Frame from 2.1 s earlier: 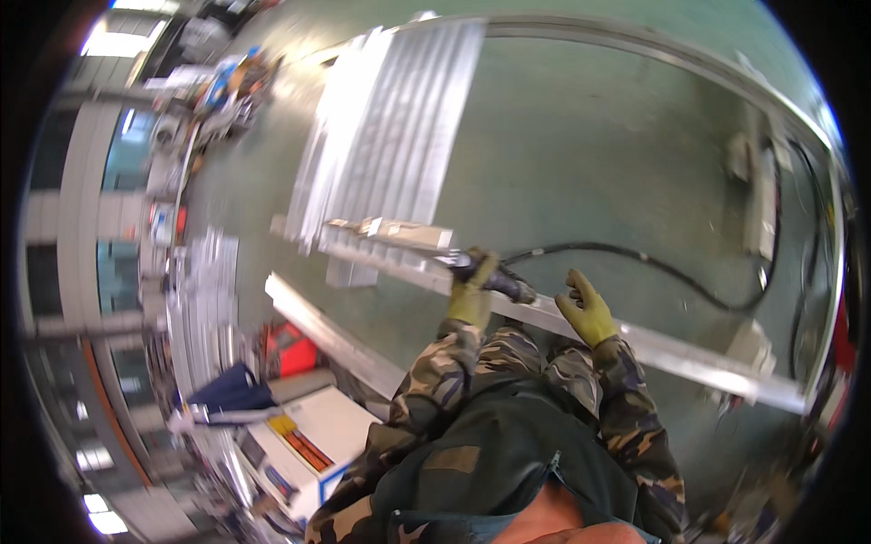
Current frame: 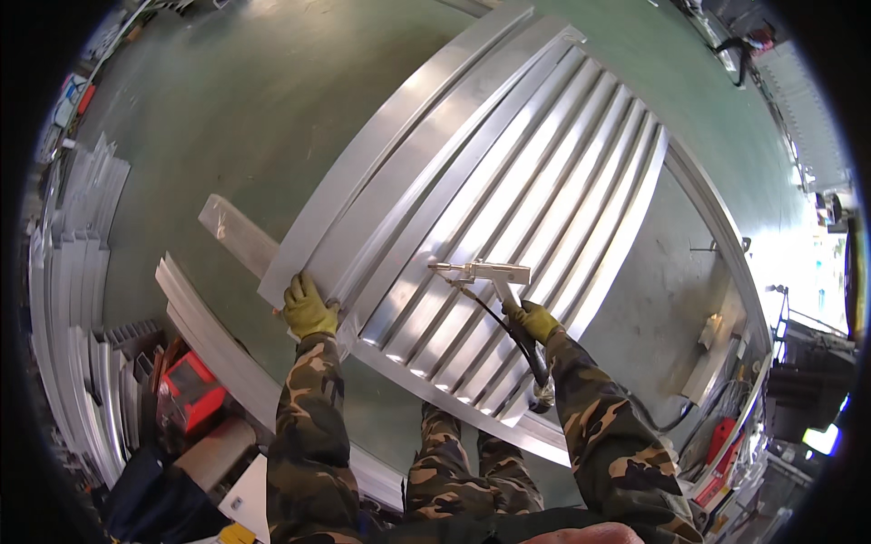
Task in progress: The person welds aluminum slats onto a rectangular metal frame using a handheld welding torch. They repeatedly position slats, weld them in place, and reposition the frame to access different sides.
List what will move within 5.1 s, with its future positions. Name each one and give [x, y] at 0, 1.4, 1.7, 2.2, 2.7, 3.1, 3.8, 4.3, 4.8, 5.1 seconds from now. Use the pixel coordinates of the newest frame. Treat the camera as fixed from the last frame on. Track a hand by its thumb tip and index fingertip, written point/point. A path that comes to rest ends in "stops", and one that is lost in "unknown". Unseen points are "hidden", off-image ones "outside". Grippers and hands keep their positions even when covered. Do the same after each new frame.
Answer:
handheld welding torch: [497, 275] [678, 363] [688, 377] [687, 377] [685, 377] [685, 375] [706, 377] [725, 390] [653, 418] [600, 424]
black torch cable: [640, 408] [592, 385] [603, 388] [608, 385] [609, 384] [610, 383] [603, 384] [589, 384] [595, 392] [574, 390]
long aluminum slat: [422, 156] [582, 266] [598, 284] [608, 291] [608, 289] [604, 288] [591, 321] [581, 328] [583, 340] [560, 353]
left hand: [335, 303]/[302, 270] [509, 431]/[485, 430] [531, 439]/[506, 438] [542, 420]/[519, 418] [542, 418]/[517, 417] [538, 415]/[514, 412] [539, 404]/[523, 388] [538, 403]/[521, 389] [541, 403]/[525, 388] [530, 399]/[516, 381]
right hand: [506, 302]/[508, 311] [657, 385]/[646, 385] [668, 397]/[656, 396] [667, 396]/[654, 396] [665, 396]/[653, 395] [665, 396]/[653, 394] [692, 385]/[683, 368] [712, 401]/[715, 388] [657, 431]/[659, 421] [604, 435]/[599, 421]

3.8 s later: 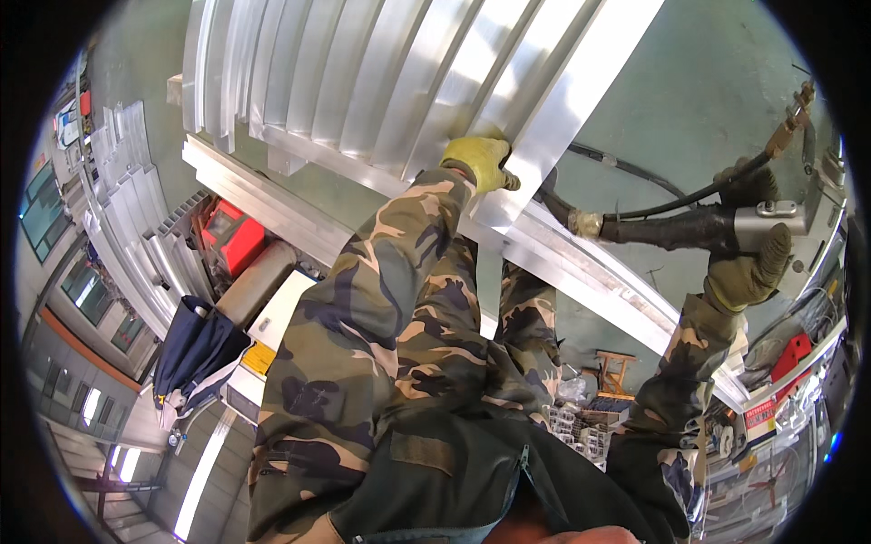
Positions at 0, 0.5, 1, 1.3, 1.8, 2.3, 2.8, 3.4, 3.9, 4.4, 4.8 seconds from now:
handheld welding torch: [808, 231] [831, 288] [704, 266] [610, 238] [558, 196] [549, 200] [561, 199] [534, 222] [527, 220] stops
black torch cable: [608, 160] [598, 162] [608, 179] [571, 167] [564, 168] [553, 169] [545, 170] [536, 171] [531, 173] stops
long aluminum slat: [599, 61] [582, 70] [589, 88] [556, 106] [523, 118] [523, 121] [522, 118] [525, 117] stops
left hand: [514, 183]/[495, 158] [515, 182]/[493, 160] [520, 182]/[501, 159] [504, 174]/[488, 149] [482, 169]/[461, 150] stops
right hand: [780, 230]/[769, 187] [809, 296]/[817, 272] [703, 295]/[714, 277] [607, 260]/[613, 234] [554, 219]/[565, 213] [542, 222]/[554, 213] [559, 222]/[567, 210] [534, 248]/[537, 228] [522, 245]/[524, 226] stops

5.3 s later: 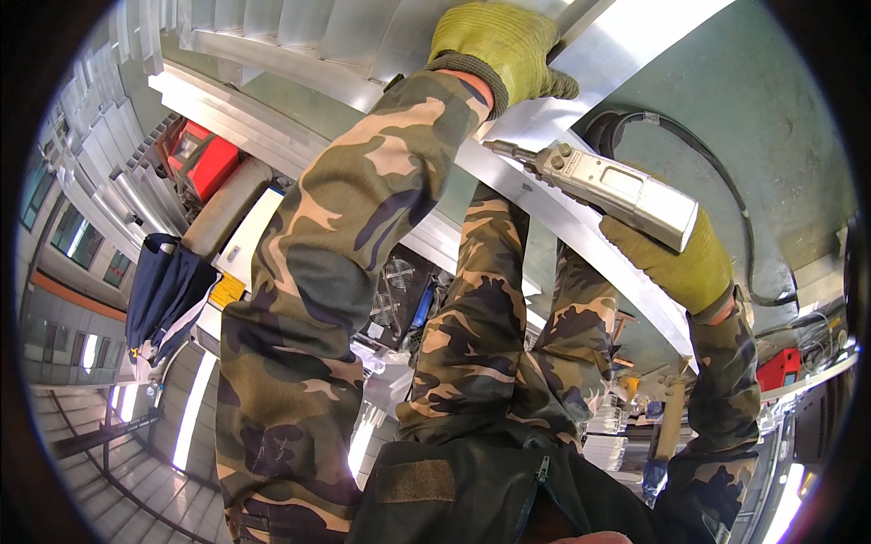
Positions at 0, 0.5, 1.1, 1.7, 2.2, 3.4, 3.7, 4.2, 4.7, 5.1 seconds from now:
handheld welding torch: [621, 190] [621, 194] [626, 200] [633, 212] [639, 220] [645, 271] [644, 274] [633, 233] [578, 125] [513, 19]
black torch cable: [653, 118] [655, 119] [655, 119] [660, 121] [659, 121] [724, 152] [730, 160] [728, 163] [736, 163] [782, 187]
right hand: [613, 231]/[615, 187] [614, 233]/[614, 191] [620, 235]/[618, 193] [628, 244]/[628, 194] [632, 251]/[636, 201] [638, 304]/[660, 248] [629, 308]/[652, 252] [615, 273]/[628, 213] [575, 166]/[569, 129] [529, 43]/[529, 43]

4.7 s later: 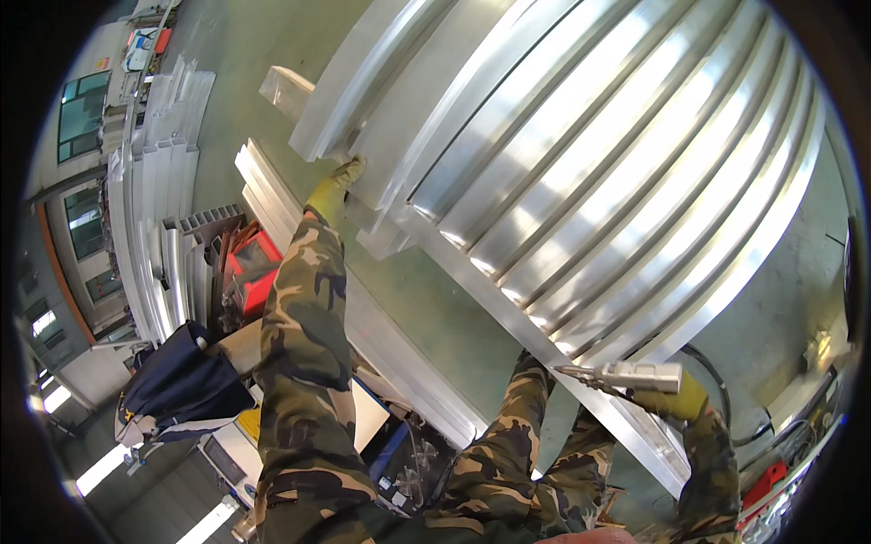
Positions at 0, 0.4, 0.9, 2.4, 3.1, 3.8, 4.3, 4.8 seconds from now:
handheld welding torch: [637, 377] [619, 314] [612, 306] [644, 304] [644, 304] [644, 304] [640, 318] [643, 326]
black torch cable: [710, 370] [737, 375] [742, 380] stops
long aluminum slat: [442, 68] [454, 36] [478, 16] outside [760, 137] [725, 149] [703, 157] [733, 146]
left hand: [354, 161]/[359, 161] [335, 165]/[345, 161] [312, 166]/[326, 166] [344, 266]/[351, 249] [487, 318]/[480, 287] [506, 299]/[497, 269] [516, 275]/[503, 248] [537, 299]/[503, 243]
right hand: [638, 401]/[632, 379] [627, 335]/[618, 325] [617, 321]/[620, 319] [557, 64]/[508, 71] [682, 205]/[657, 180] [614, 331]/[635, 284] [653, 345]/[647, 307] [651, 354]/[653, 319]

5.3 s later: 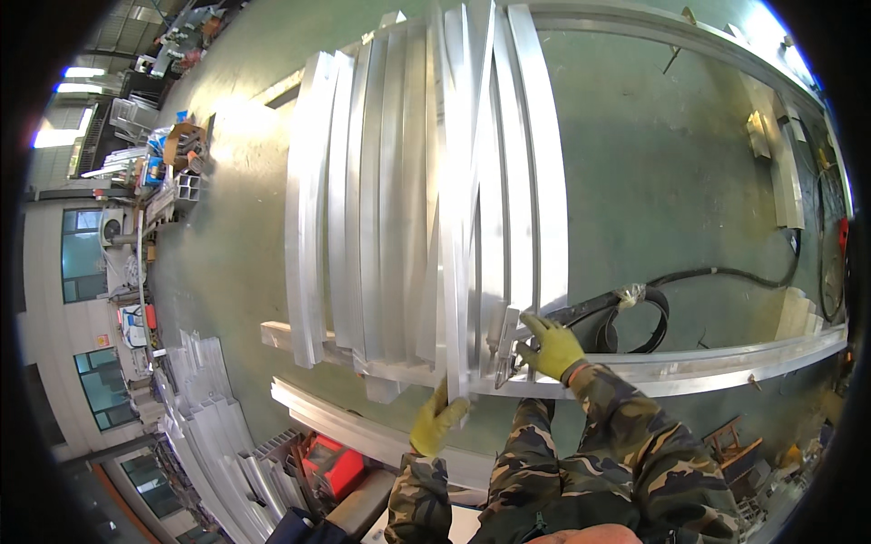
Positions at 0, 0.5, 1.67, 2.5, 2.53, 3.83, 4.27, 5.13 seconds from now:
handheld welding torch: [510, 337] [518, 334] [782, 269] [813, 229] [817, 229] hidden hidden hidden
black torch cable: [657, 286] [660, 289] [624, 309] [666, 290] [675, 287] [707, 312] [708, 340] [747, 375]
long aluminum slat: [457, 190] [506, 216] [526, 268] [546, 196] [557, 175] [467, 177] [469, 188] [480, 182]
left hand: [461, 399]/[459, 376] [456, 401]/[495, 375] [531, 345]/[527, 336] [535, 328]/[530, 332] [538, 324]/[535, 330] [447, 325]/[435, 341] [457, 338]/[440, 326] [732, 381]/[749, 343]
right hand: [524, 347]/[526, 316] [540, 339]/[535, 307] [759, 297]/[758, 263] [808, 243]/[790, 220] [808, 247]/[790, 224] [827, 390]/[824, 353] unknown

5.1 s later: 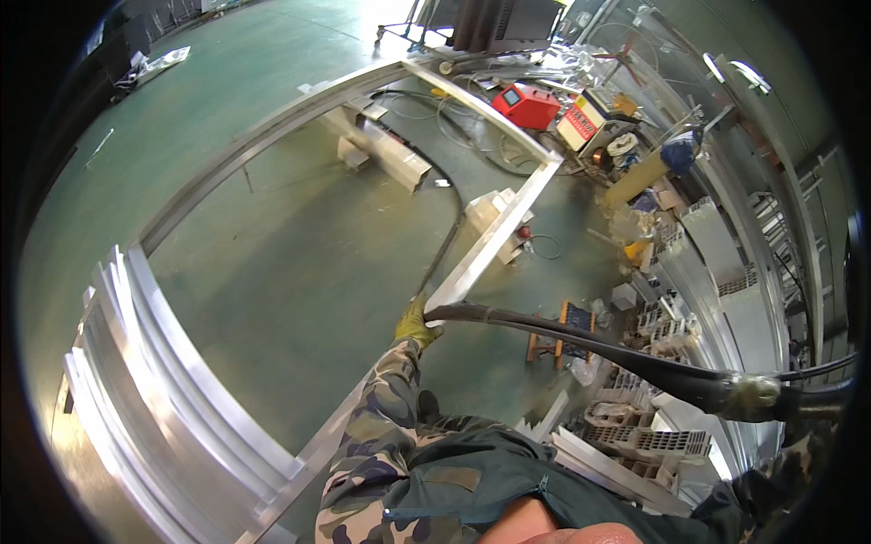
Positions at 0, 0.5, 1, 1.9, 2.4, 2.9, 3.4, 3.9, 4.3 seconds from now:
handheld welding torch: hidden hidden hidden hidden hidden hidden [518, 90] [392, 227] [356, 358]
black torch cable: [456, 311] [401, 320] [182, 454] hidden [92, 289] [146, 202] [236, 315] [240, 327] [234, 356]
left hand: [443, 331]/[425, 297] [392, 354]/[387, 354] [212, 490]/[228, 495] unknown

